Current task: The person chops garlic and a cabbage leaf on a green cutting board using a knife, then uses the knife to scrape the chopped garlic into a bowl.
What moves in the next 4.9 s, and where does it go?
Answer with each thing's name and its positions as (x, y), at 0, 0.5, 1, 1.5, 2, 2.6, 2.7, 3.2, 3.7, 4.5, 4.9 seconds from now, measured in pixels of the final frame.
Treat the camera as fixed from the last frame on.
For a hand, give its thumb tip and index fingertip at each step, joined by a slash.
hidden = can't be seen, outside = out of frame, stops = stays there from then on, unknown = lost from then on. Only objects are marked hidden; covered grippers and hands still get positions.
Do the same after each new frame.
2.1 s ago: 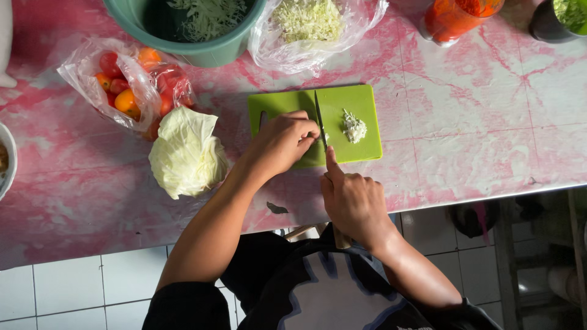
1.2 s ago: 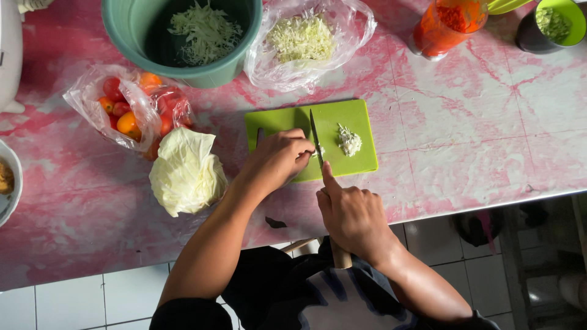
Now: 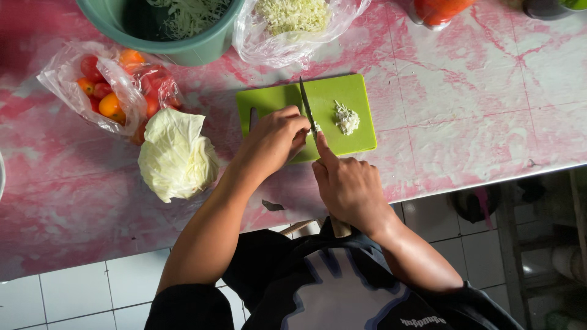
wooden-handled knife: (318, 146) (314, 146) (317, 150) (312, 150) (331, 149) (321, 153) (320, 152) (322, 156) (321, 154) (321, 158) (317, 153)
small pale vegetable piece: (307, 132) (305, 132) (306, 132) (303, 135) (291, 132) (307, 133) stops
right hand: (318, 166)/(321, 134) (312, 170)/(319, 136) (314, 170)/(319, 138) (309, 171)/(314, 137) (329, 168)/(333, 137) (321, 173)/(323, 141) (319, 171)/(323, 139) (321, 175)/(322, 145) (318, 172)/(321, 142) (319, 176)/(321, 148) (314, 171)/(318, 142)

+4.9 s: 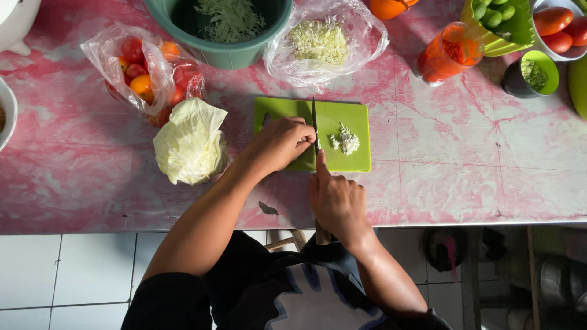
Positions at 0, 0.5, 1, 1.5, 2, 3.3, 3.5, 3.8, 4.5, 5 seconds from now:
wooden-handled knife: (318, 161) (319, 165) (316, 160) (319, 167) (316, 162) (344, 167) (335, 167) (326, 166) (326, 167) (324, 163)
right hand: (313, 177)/(321, 152) (315, 181)/(322, 156) (310, 176)/(319, 150) (315, 182)/(323, 157) (311, 178)/(321, 150) (339, 181)/(346, 158) (331, 181)/(336, 156) (323, 179)/(327, 156) (323, 181)/(328, 158) (317, 177)/(327, 152)

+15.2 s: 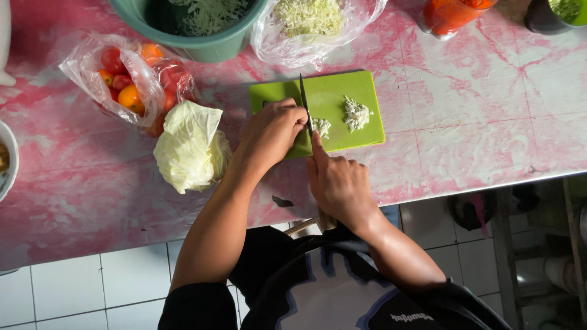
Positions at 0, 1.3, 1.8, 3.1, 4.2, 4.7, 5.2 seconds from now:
wooden-handled knife: (313, 143) (328, 153) (371, 158) (353, 61) (362, 32) (366, 35) (372, 32)
green cutting board: (316, 115) (323, 119) (325, 125) (308, 88) (321, 95) (337, 102) (334, 89)
pile of chopped white bits: (357, 114) (357, 114) (365, 127) (312, 40) hidden hidden hidden
left hand: (301, 125)/(298, 126) (273, 110)/(271, 95) (270, 110)/(250, 104) (288, 107)/(268, 97) (299, 126)/(269, 104) (308, 124)/(286, 105) (311, 116)/(283, 99)
right hand: (309, 161)/(316, 132) (326, 171)/(328, 140) (372, 172)/(376, 143) (375, 72)/(363, 56) (370, 42)/(370, 27) (383, 47)/(373, 36) (378, 41)/(376, 31)

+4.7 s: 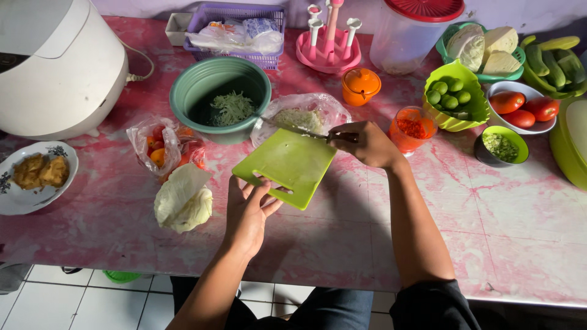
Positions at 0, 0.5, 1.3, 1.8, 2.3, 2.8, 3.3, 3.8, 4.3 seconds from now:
wooden-handled knife: (323, 137) (333, 139) (333, 142) (330, 148) (338, 143) (328, 154) (335, 152) (345, 218) (325, 216)
green cutting board: (286, 167) (285, 158) (312, 181) (289, 166) (281, 159) (277, 169) (270, 168) (289, 224) (290, 213)
left hand: (266, 183)/(256, 169) (269, 176)/(254, 165) (282, 191)/(285, 180) (259, 173)/(261, 163) (242, 168)/(247, 161) (242, 170)/(248, 165) (235, 177)/(240, 167) (245, 215)/(252, 193) (280, 236)/(275, 202)
right hand: (334, 145)/(329, 139) (336, 144)/(336, 139) (335, 136)/(334, 139) (341, 155)/(338, 148) (346, 150)/(343, 144) (335, 162)/(335, 152) (346, 163)/(345, 156) (355, 238)/(360, 219) (332, 247)/(336, 216)

